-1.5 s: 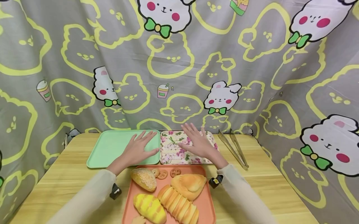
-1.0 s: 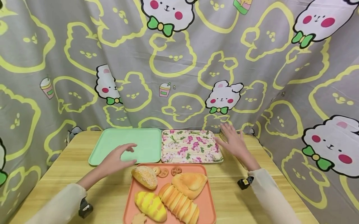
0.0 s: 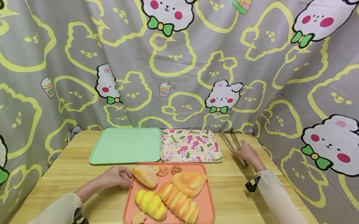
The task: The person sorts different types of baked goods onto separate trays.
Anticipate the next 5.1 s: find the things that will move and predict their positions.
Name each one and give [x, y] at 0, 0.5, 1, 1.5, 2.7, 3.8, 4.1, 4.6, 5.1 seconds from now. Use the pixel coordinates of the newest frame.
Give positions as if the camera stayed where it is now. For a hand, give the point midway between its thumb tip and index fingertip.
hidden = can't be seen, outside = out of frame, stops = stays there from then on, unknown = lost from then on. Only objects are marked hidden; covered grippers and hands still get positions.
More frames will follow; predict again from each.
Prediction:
metal tongs: [234, 149] [233, 148] [227, 128] [183, 143] [166, 167] [183, 138] [201, 123] [211, 121] [217, 127]
oval sesame bread: [145, 175] [145, 175] [145, 175] [145, 175] [146, 173] [160, 137] [182, 118] [198, 118] [205, 128]
left hand: [130, 183] [130, 185] [130, 185] [129, 184] [130, 185] [134, 171] stops
right hand: [239, 146] [236, 147] [231, 135] [189, 147] [173, 172] [190, 147] [209, 132] [222, 131] [227, 136]

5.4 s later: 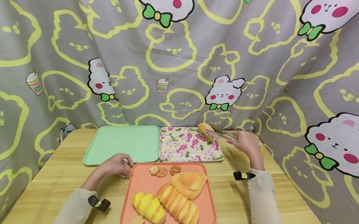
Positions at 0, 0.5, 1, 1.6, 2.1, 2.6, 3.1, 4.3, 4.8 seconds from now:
metal tongs: [223, 134] [222, 136] [222, 136] [222, 133] [206, 145] [209, 163] [210, 168] [211, 161] [210, 142]
triangular pastry: [189, 184] [189, 184] [189, 184] [189, 184] [189, 184] [189, 184] [189, 184] [189, 177] [187, 147]
right hand: [229, 138] [228, 139] [228, 139] [228, 136] [212, 147] [218, 165] [217, 171] [220, 163] [218, 145]

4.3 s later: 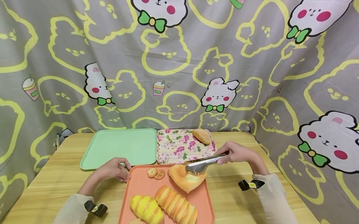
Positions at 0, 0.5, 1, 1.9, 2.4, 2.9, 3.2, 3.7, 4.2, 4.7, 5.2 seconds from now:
metal tongs: [208, 161] [206, 143] [199, 130] [184, 133] [184, 135] [185, 135] [184, 140] [184, 161] [187, 177] [187, 183] [191, 171]
triangular pastry: [187, 177] [183, 149] [180, 134] [170, 138] stops
long orange striped bread: [176, 205] [176, 205] [176, 205] [176, 205] [176, 205] [176, 205] [176, 205] [176, 205] [176, 205] [176, 206] [178, 188]
right hand: [216, 163] [214, 145] [207, 133] [190, 137] [190, 137] [189, 137] [189, 144] [192, 162] [195, 179] [199, 186] [199, 172]

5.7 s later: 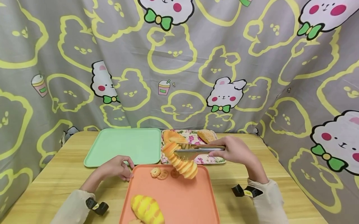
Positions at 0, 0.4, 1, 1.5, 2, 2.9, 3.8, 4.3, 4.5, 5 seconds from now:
metal tongs: [200, 149] [207, 135] [212, 134] [210, 136] [209, 136] [210, 132] [170, 175] [168, 192] stops
long orange striped bread: [179, 160] [188, 140] [196, 138] [197, 141] stops
right hand: [208, 152] [216, 139] [219, 137] [217, 139] [215, 139] [214, 137] [178, 173] [174, 191] [175, 194] [176, 197]

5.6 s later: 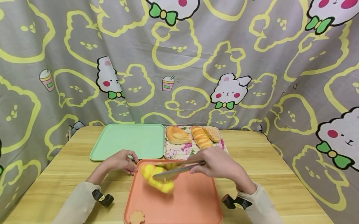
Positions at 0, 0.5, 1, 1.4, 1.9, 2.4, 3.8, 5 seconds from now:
metal tongs: [179, 168] [196, 139] [199, 139] [201, 141] [201, 142] [201, 142] [203, 141] [165, 180]
yellow striped bread: [158, 178] [176, 142] [183, 144] [185, 146] stops
right hand: [187, 169] [205, 144] [206, 140] [207, 140] [207, 141] [207, 143] [210, 141] [173, 177]

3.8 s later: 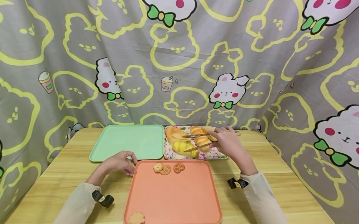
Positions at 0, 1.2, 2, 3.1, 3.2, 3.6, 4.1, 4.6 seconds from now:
metal tongs: [202, 141] [164, 180] [151, 195] [170, 160] [172, 152] [170, 134] [168, 124] [167, 126]
leaf-shaped cookie: [137, 218] [137, 218] [133, 212] [151, 165] [152, 155] [154, 134] [155, 122] [157, 124]
right hand: [209, 140] [172, 176] [160, 193] [176, 159] [178, 153] [178, 135] [175, 124] [173, 128]

